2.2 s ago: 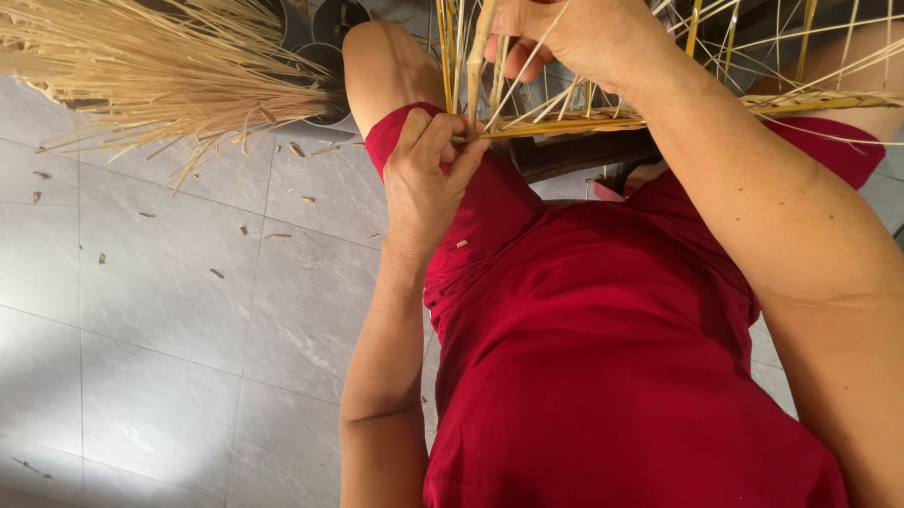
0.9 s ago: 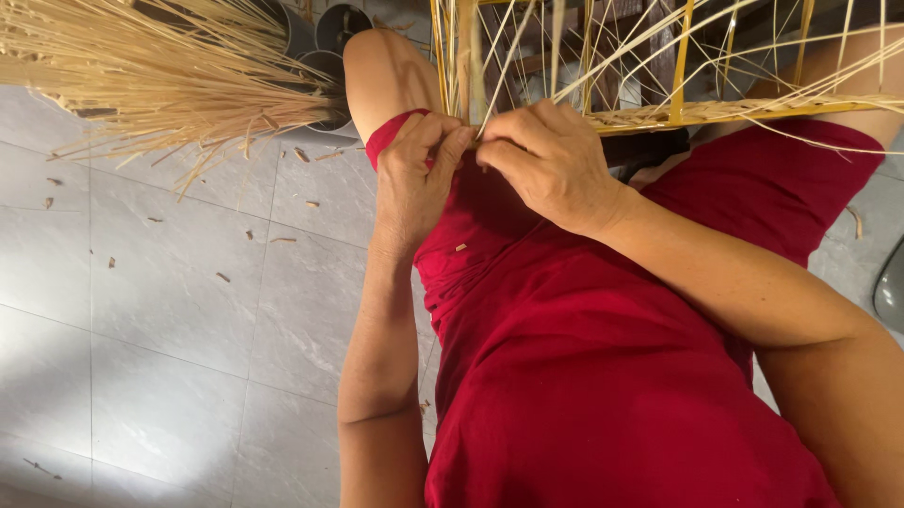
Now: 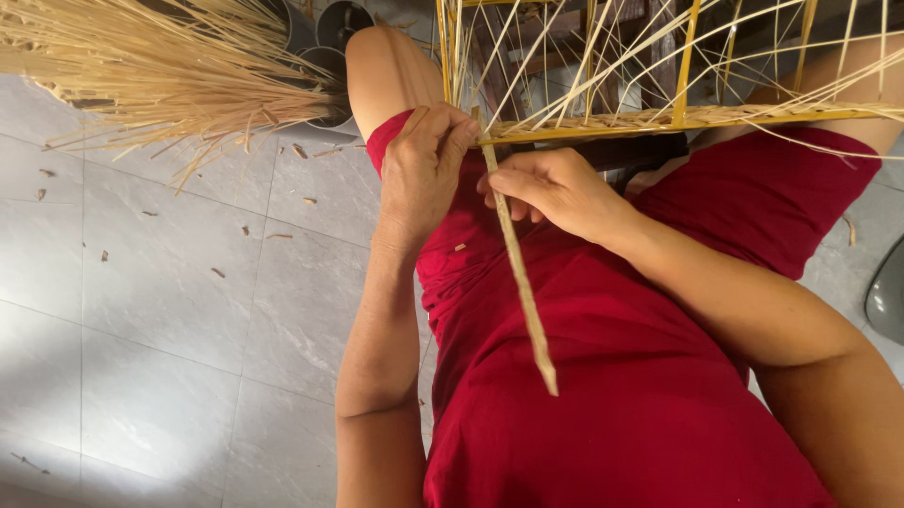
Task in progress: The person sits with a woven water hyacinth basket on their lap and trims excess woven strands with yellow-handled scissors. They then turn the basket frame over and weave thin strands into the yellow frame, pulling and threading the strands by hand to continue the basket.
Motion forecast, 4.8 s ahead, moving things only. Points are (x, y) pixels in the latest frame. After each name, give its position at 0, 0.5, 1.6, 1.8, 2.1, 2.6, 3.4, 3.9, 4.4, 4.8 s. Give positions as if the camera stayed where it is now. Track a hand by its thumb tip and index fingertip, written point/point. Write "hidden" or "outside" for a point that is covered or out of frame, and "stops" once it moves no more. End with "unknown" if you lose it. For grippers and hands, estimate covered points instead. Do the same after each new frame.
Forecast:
yellow wire basket frame: (678, 63) (677, 65) (691, 58) (713, 46) (689, 63) stops
flat water hyacinth strand: (517, 265) (609, 294) (510, 102) (489, 60) (499, 71) (497, 72) (476, 81) (523, 70) (519, 69) (500, 215)
left hand: (470, 122)/(464, 125) (477, 141)/(478, 119) (488, 148)/(488, 118) (488, 152)/(482, 133) (489, 148)/(480, 138) (485, 147)/(470, 132) (481, 156)/(477, 127) (484, 136)/(480, 133) (476, 127)/(471, 134) (481, 133)/(473, 129)
right hand: (495, 179)/(489, 194) (549, 231)/(557, 258) unknown

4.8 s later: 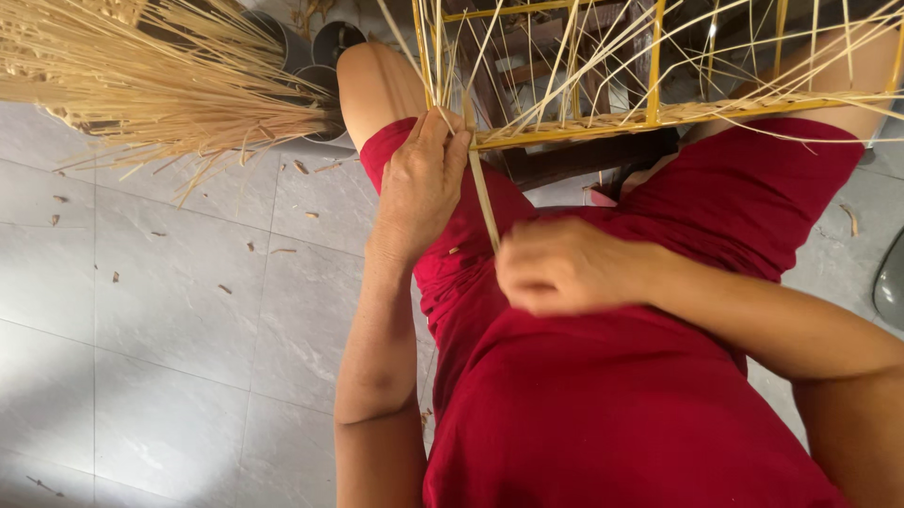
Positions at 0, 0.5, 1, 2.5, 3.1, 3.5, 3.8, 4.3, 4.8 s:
yellow wire basket frame: (655, 62) (654, 68) (653, 61) (687, 51) (673, 56) (655, 63) stops
flat water hyacinth strand: (486, 212) (470, 263) (559, 163) (479, 65) (498, 71) (482, 81) (479, 85) (491, 116) (522, 234)
left hand: (463, 134)/(456, 131) (466, 132)/(456, 133) (463, 148)/(481, 131) (472, 142)/(480, 140) (492, 148)/(479, 145) (486, 152)/(470, 137) (475, 147)/(469, 138) (478, 133)/(472, 132) (481, 127)/(470, 133)
right hand: (515, 297)/(528, 290) (485, 211)/(475, 195) (527, 188)/(524, 190) (498, 31)/(482, 14) (503, 9)/(493, 31) (482, 57)/(479, 73) (518, 76)/(510, 53) (494, 200)/(498, 199) (509, 182)/(509, 181)

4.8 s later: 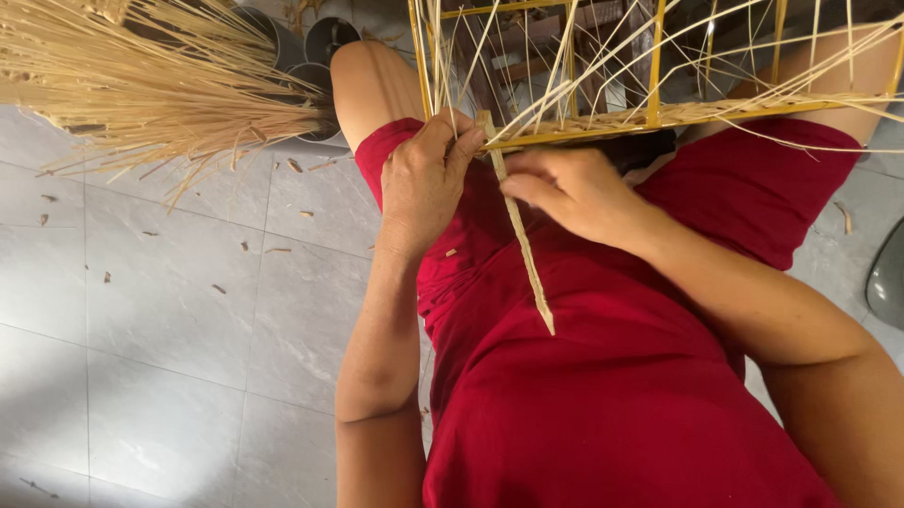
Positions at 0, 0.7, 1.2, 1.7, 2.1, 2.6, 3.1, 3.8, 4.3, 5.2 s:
yellow wire basket frame: (655, 62) (656, 64) (668, 62) (693, 50) (659, 63) stops
flat water hyacinth strand: (520, 237) (501, 255) (475, 62) (486, 69) (489, 78) (486, 86) (489, 101) (531, 242) (610, 225) (474, 55)
left hand: (478, 129)/(466, 135) (474, 140)/(483, 143) (481, 138)/(475, 135) (492, 151)/(478, 138) (489, 152)/(474, 138) (487, 151)/(468, 143) (485, 147)/(473, 141) (491, 131)/(475, 138) (486, 137)/(484, 139) (490, 138)/(492, 132)
right hand: (506, 184)/(506, 183) (507, 258)/(500, 273) (527, 50)/(488, 39) (509, 4)/(516, 14) (493, 24)/(488, 49) (487, 44)/(482, 65) (534, 97)/(536, 78) (552, 249)/(549, 248) (569, 191)/(578, 229) (518, 129)/(516, 110)

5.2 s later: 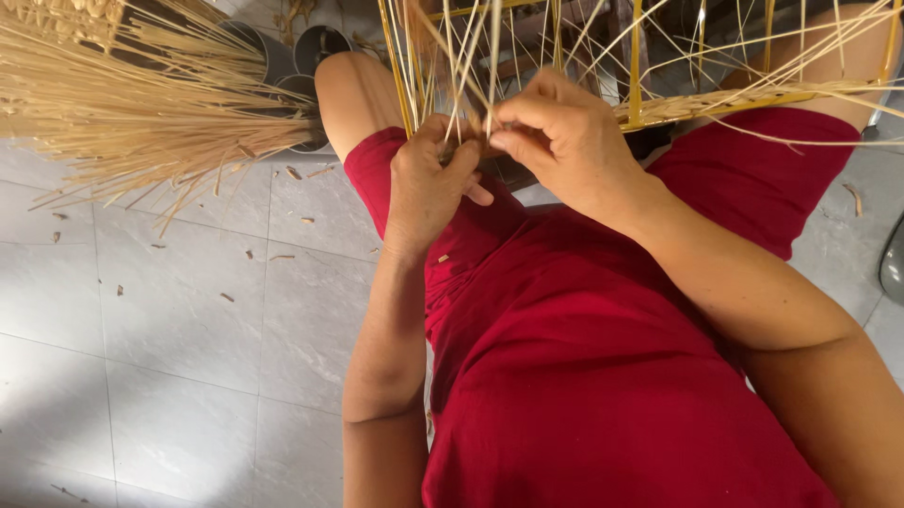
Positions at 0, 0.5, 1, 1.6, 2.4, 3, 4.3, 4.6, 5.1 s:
yellow wire basket frame: (636, 59) (634, 59) (665, 50) (657, 53) (573, 79) (635, 65) (634, 59) (632, 55) (654, 59)
flat water hyacinth strand: (449, 63) (495, 50) (488, 74) (491, 96) (491, 103) (532, 218) (558, 172) (467, 52) (497, 76)
left hand: (471, 146)/(473, 138) (474, 131)/(481, 137) (480, 147)/(483, 142) (494, 155)/(482, 145) (476, 143)/(473, 146) (478, 137)/(476, 141) (487, 140)/(486, 136) (478, 126)/(478, 132) (496, 152)/(485, 127)
right hand: (496, 137)/(491, 118) (508, 131)/(480, 131) (502, 19)/(500, 16) (486, 78)/(474, 89) (596, 71)/(607, 43) (583, 300)/(575, 298) (530, 111)/(504, 124) (519, 121)/(505, 137) (490, 34)/(484, 27)

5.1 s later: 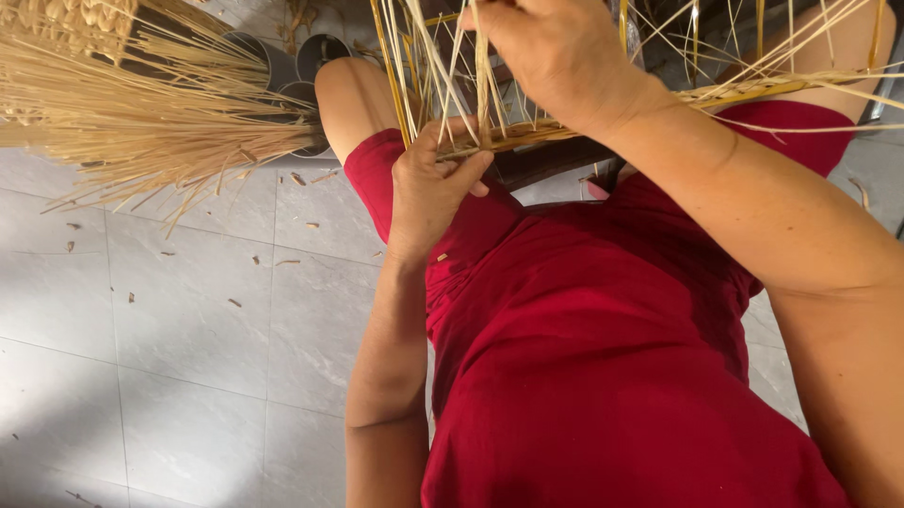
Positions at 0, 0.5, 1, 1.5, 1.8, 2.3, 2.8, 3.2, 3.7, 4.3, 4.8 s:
yellow wire basket frame: (638, 54) (655, 54) (645, 56) (550, 77) (622, 70) (622, 67) (623, 64) (625, 62) (626, 60) (659, 50) (698, 37)
flat water hyacinth strand: (483, 73) (492, 84) (489, 97) (495, 106) (497, 121) (527, 223) (592, 196) (518, 214) (471, 58) (522, 75) (518, 83)
left hand: (487, 150)/(476, 126) (493, 151)/(484, 133) (494, 151)/(474, 140) (488, 145)/(482, 135) (486, 141)/(486, 136) (489, 140)/(485, 133) (478, 151)/(473, 125) (494, 158)/(498, 126) (491, 120)/(492, 114) (502, 108)/(500, 107) (519, 144)/(506, 139)
right hand: (474, 33)/(468, 27) (499, 44)/(482, 44) (488, 61)/(479, 62) (583, 83)/(575, 56) (503, 167)/(495, 182) (567, 207)/(553, 213) (562, 159)/(563, 191) (535, 162)/(512, 180) (505, 129)/(514, 111) (539, 63)/(511, 49) (517, 51)/(506, 65)

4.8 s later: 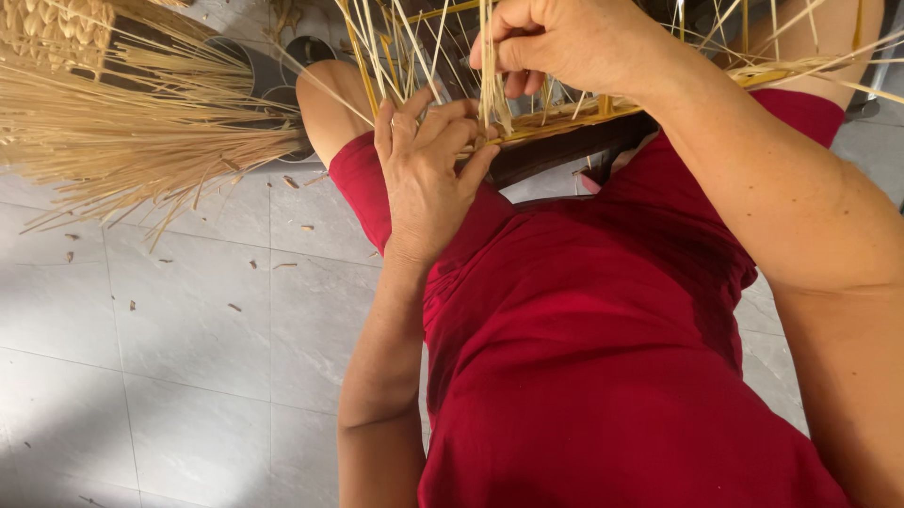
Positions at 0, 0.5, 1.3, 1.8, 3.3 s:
yellow wire basket frame: (671, 28) (636, 41) (636, 43) (602, 56) (598, 37)
flat water hyacinth strand: (492, 82) (488, 87) (493, 126) (502, 159) (467, 59)
left hand: (496, 144)/(483, 140) (492, 146)/(478, 137) (473, 147)/(465, 140) (474, 134)/(473, 137) (483, 121)/(467, 130)
right hand: (489, 50)/(479, 64) (493, 42)/(476, 44) (507, 87)/(497, 66) (508, 189)/(513, 217) (534, 101)/(506, 94)

